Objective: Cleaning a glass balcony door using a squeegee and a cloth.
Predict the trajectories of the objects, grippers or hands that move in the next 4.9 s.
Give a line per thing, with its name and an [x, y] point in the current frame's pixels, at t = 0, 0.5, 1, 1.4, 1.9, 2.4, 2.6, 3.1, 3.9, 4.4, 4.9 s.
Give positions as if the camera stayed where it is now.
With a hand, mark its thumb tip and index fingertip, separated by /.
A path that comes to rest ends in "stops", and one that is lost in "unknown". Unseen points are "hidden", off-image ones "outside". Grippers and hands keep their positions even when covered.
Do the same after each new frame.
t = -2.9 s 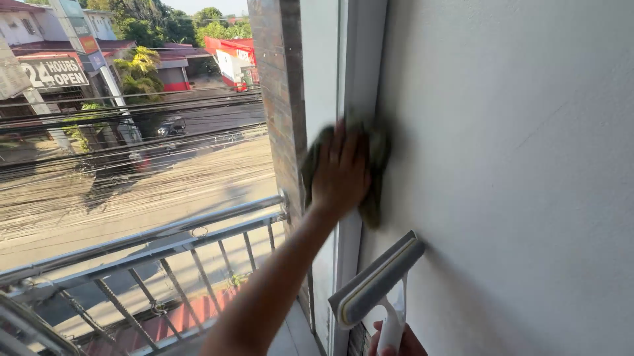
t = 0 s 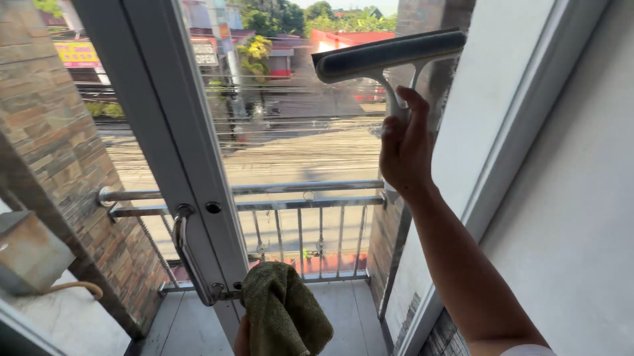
white and gray squeegee: [394, 75] [324, 90] [309, 59] [297, 203] [289, 297] [378, 195] [408, 59] [365, 65] [330, 289] [459, 217] [510, 30]
olive green cloth: hidden hidden [219, 327] [223, 326] [255, 269] [295, 291] [289, 286] [274, 290] [297, 261] [352, 305] [334, 293]
right hand: [399, 120]/[406, 86] [312, 0]/[310, 1] [313, 72]/[325, 34] [295, 232]/[310, 208] [322, 315]/[316, 291] [394, 229]/[400, 204] [408, 103]/[425, 65] [369, 106]/[381, 77] [366, 311]/[360, 281] [473, 257]/[477, 231] [509, 37]/outside

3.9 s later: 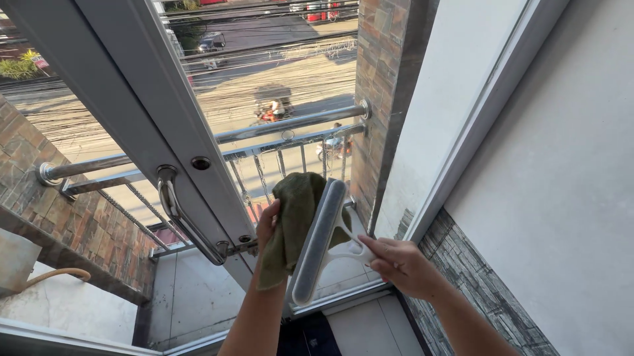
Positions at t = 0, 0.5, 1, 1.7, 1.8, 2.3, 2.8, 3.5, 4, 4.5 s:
white and gray squeegee: [333, 244] [457, 153] outside [418, 170] [390, 217] [435, 205] outside [425, 142] [344, 255] [347, 216]
olive green cloth: [294, 222] [353, 254] [335, 246] [342, 241] [346, 223] [383, 255] [337, 257] [330, 259] [323, 233] [228, 170]
left hand: [276, 202]/[304, 197] [335, 241]/[352, 241] [311, 243]/[328, 231] [317, 218]/[339, 213] [329, 202]/[355, 199] [370, 239]/[381, 236] [314, 256]/[332, 243] [309, 251]/[324, 238] [314, 231]/[329, 225] [240, 188]/[217, 158]
right hand: [372, 259]/[361, 232] [472, 192]/[475, 165] outside [439, 207]/[442, 181] [432, 243]/[421, 218] [463, 233]/[463, 205] outside [425, 176]/[440, 154] [378, 273]/[363, 252] [372, 236]/[367, 216]

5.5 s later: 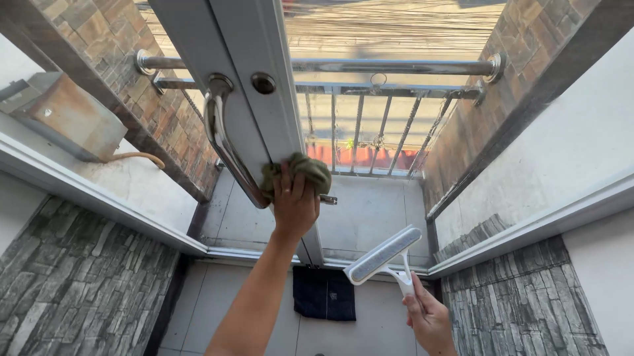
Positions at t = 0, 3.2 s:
white and gray squeegee: [390, 263] [421, 289]
olive green cloth: [299, 175] [442, 228]
left hand: [315, 190]/[311, 174] [448, 241]/[466, 230]
right hand: [408, 297]/[413, 274] [423, 321]/[435, 306]

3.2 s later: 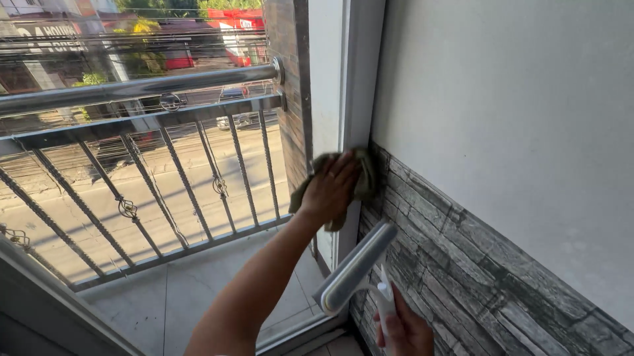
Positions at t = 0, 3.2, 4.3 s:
white and gray squeegee: [365, 277] [87, 58] [153, 208]
olive green cloth: [337, 183] hidden [96, 316]
right hand: [392, 312]/[392, 288] outside [167, 246]/[181, 216]

